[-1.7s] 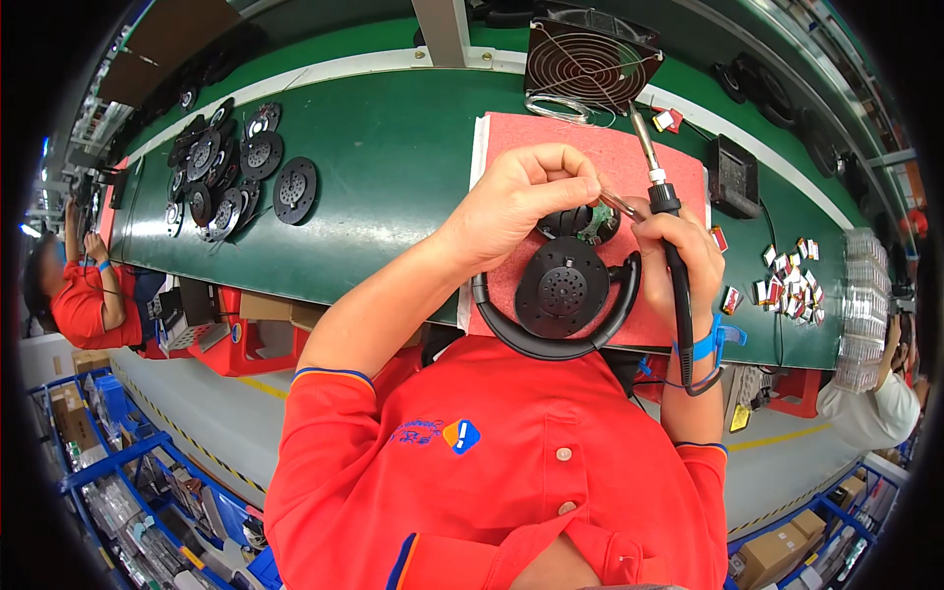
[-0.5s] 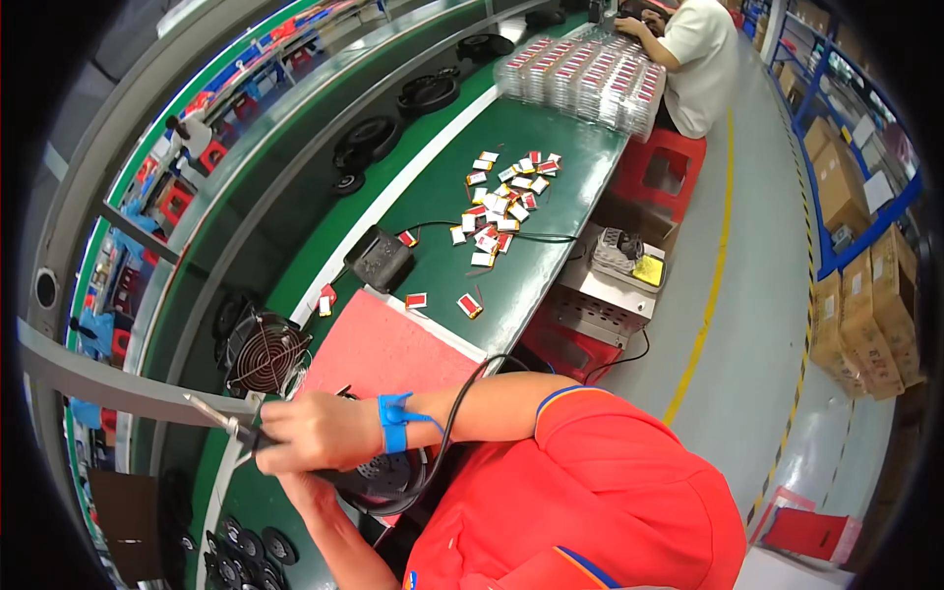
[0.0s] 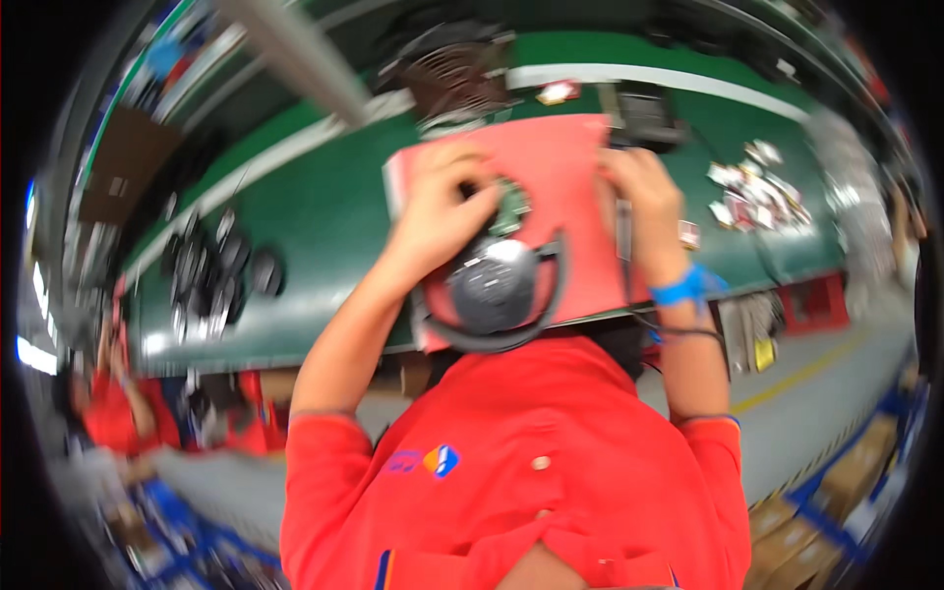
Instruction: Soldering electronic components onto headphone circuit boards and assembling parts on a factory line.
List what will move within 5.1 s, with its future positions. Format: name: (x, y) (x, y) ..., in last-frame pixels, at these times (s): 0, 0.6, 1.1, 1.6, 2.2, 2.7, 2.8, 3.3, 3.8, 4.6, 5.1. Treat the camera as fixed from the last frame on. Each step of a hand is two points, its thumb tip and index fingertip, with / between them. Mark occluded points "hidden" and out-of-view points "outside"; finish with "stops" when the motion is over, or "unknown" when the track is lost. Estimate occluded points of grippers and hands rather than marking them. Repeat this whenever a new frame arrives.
black soldering iron: (624, 199) (519, 171) (504, 153) (530, 153) (529, 216) (526, 221) stops
black headphones with open earcup: (490, 268) (475, 276) (466, 269) (480, 275) stops
left hand: (491, 194)/(486, 190) (462, 211)/(458, 209) (469, 213)/(464, 207) (460, 208)/(458, 207) stops
right hand: (610, 183)/(602, 162) (508, 213)/(502, 195) (491, 211)/(492, 186) (519, 193)/(512, 173) (541, 214)/(547, 228) (521, 224)/(529, 231) (521, 223)/(528, 232) (529, 218)/(535, 231) (524, 224)/(530, 233) (535, 214)/(545, 232) (532, 219)/(544, 237)

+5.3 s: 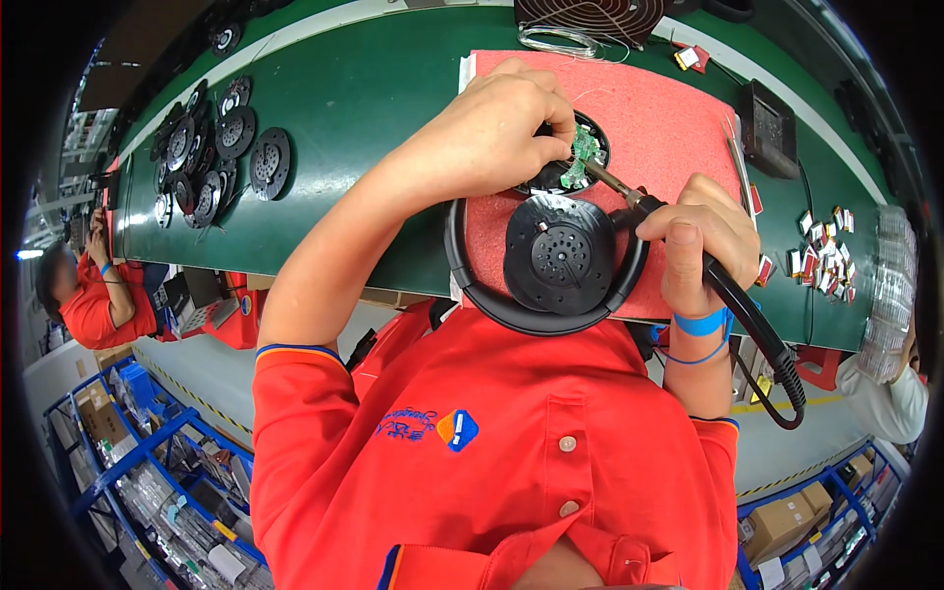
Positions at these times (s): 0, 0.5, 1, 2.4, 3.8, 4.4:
black soldering iron: (656, 214) (652, 212) (652, 214) (649, 203) (687, 281) (786, 249)
black headphones with open earcup: (550, 229) (550, 228) (551, 228) (549, 229) (597, 197) (597, 197)
left hand: (554, 148)/(549, 140) (554, 150)/(550, 140) (555, 150)/(553, 139) (561, 148)/(552, 144) (343, 69)/(343, 70) (446, 162)/(442, 141)
right hand: (674, 215)/(656, 230) (665, 212)/(655, 229) (666, 212)/(654, 229) (664, 202)/(649, 215) (664, 304)/(662, 311) (749, 250)/(761, 258)

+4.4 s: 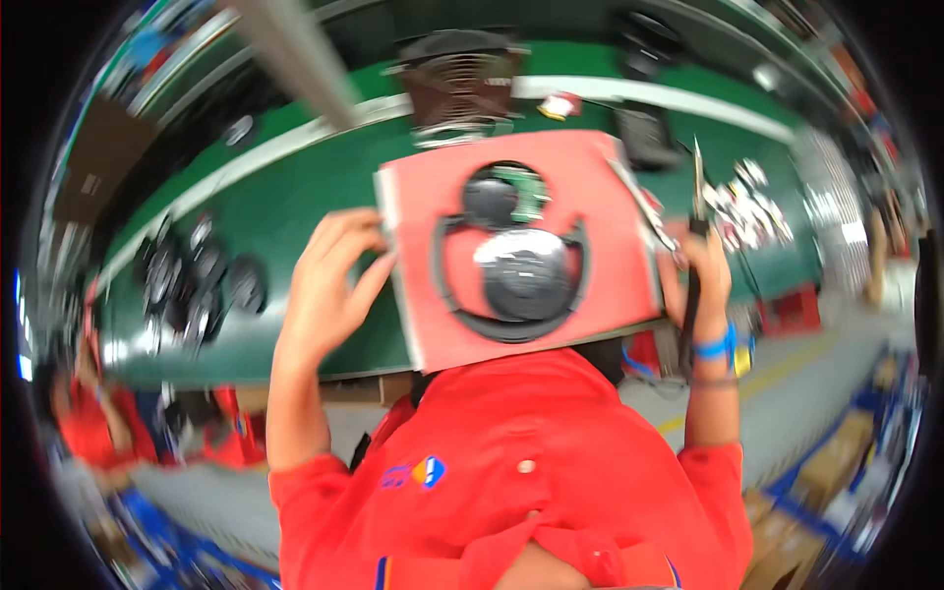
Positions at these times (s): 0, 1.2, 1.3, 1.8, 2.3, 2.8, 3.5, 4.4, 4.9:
black soldering iron: (698, 233) (700, 261) (701, 266) (614, 290) (666, 311) (662, 49) hidden (622, 221) (523, 189)
black headphones with open earcup: (512, 257) (512, 257) (512, 257) (519, 261) (564, 240) (612, 20) hidden hidden hidden
black headphones with open earcup: hidden hidden hidden hidden (168, 152) (180, 147) (143, 179) (492, 265) (493, 264)
round black speaker plate: (525, 273) (530, 264) (534, 278) (544, 264) (586, 256) hidden hidden hidden hidden
left hand: (387, 264)/(380, 247) (480, 267)/(490, 255) (483, 294)/(497, 270) (321, 167)/(312, 173) (176, 191)/(169, 191) (182, 181)/(175, 169) (114, 192)/(104, 192) (494, 202)/(487, 192) (218, 239)/(210, 235)
right hand: (666, 250)/(678, 252) (674, 288)/(691, 276) (669, 297)/(689, 282) (575, 328)/(603, 325) (626, 332)/(628, 336) (653, 66)/(656, 49) (713, 172)/(720, 153) (603, 257)/(606, 250) (526, 239)/(520, 222)

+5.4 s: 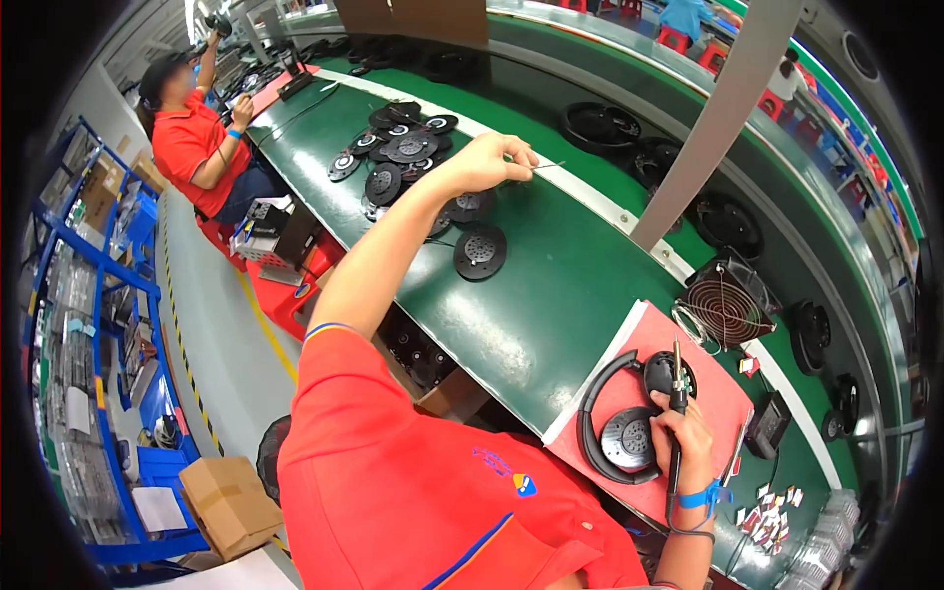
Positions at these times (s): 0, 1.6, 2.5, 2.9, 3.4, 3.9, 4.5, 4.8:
black soldering iron: (679, 403) (719, 401) (747, 388) (702, 421) (695, 413) (700, 417) stops
round black speaker plate: (472, 189) (642, 411) (612, 405) stops
left hand: (525, 178)/(524, 176) (688, 367)/(685, 364) (653, 365)/(653, 362) (653, 366)/(650, 360) stops
right hand: (655, 423)/(663, 419) (683, 415)/(699, 408) (713, 409)/(737, 388) (711, 427)/(699, 426) (707, 416)/(693, 419) (712, 422)/(696, 422) (705, 420)/(696, 424) (704, 420)/(695, 425)

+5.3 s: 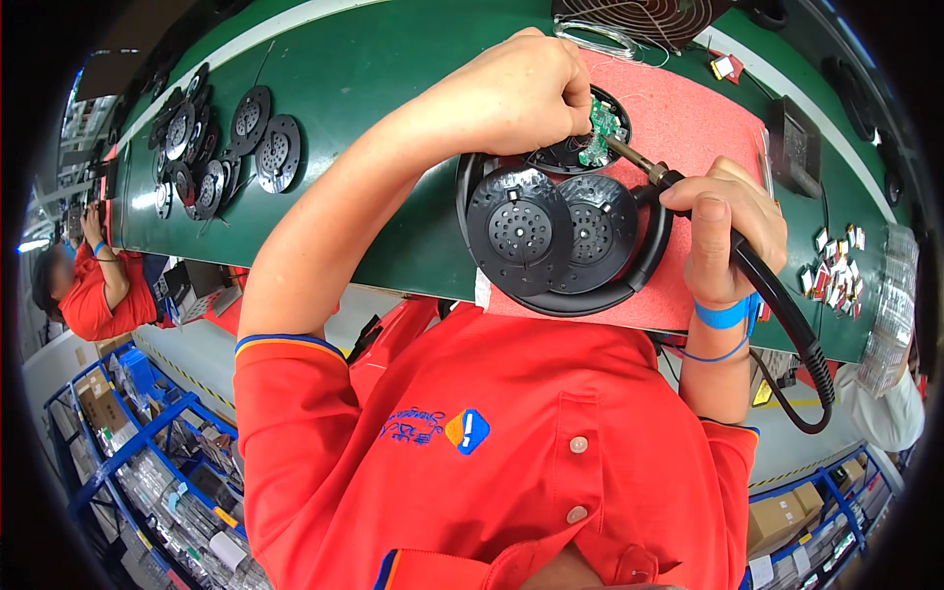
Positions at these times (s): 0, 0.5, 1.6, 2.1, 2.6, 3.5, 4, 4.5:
right hand: (683, 184)/(674, 196) (680, 183)/(674, 194) (699, 191)/(678, 194) (691, 186)/(673, 193) (712, 191)/(686, 191) (685, 178)/(669, 184) (704, 208)/(687, 197) (688, 187)/(668, 187)

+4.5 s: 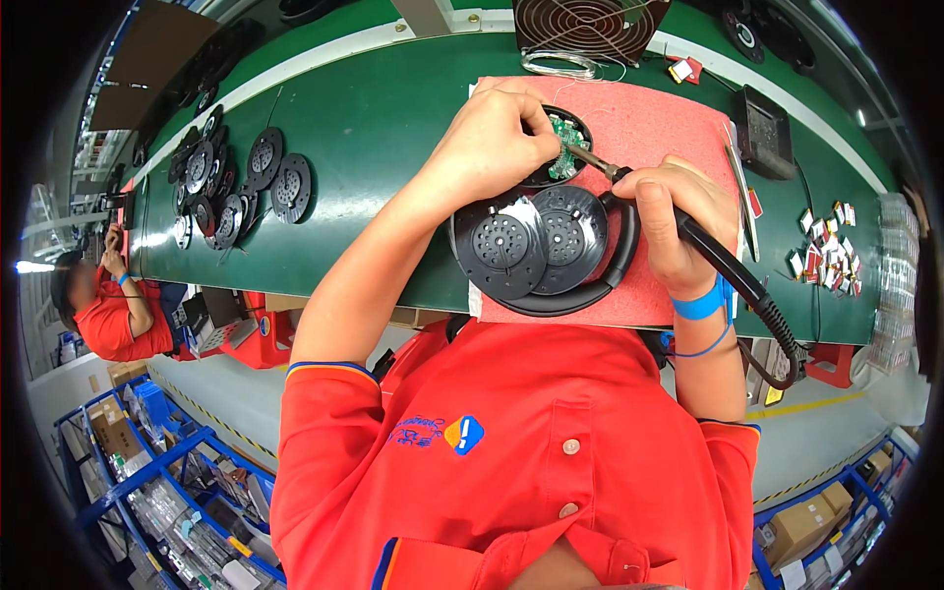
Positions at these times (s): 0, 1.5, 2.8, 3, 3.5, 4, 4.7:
black soldering iron: (628, 181) (780, 264) (745, 1) (851, 118) (812, 252) (781, 140) (785, 220)
black headphones with open earcup: (549, 220) (706, 161) outside outside outside hidden hidden
round black speaker plate: (500, 243) (682, 167) hidden hidden hidden hidden hidden
left hand: (547, 142)/(540, 142) (448, 108)/(448, 113) (453, 123)/(448, 121) (445, 124)/(440, 125) (680, 96)/(694, 86) (626, 43)/(632, 39) (729, 165)/(745, 166)
right hand: (643, 180)/(629, 185) (737, 285)/(755, 296) (719, 6)/outside (826, 149)/(837, 121) (780, 267)/(795, 261) (757, 159)/(771, 146) (742, 233)/(772, 236)

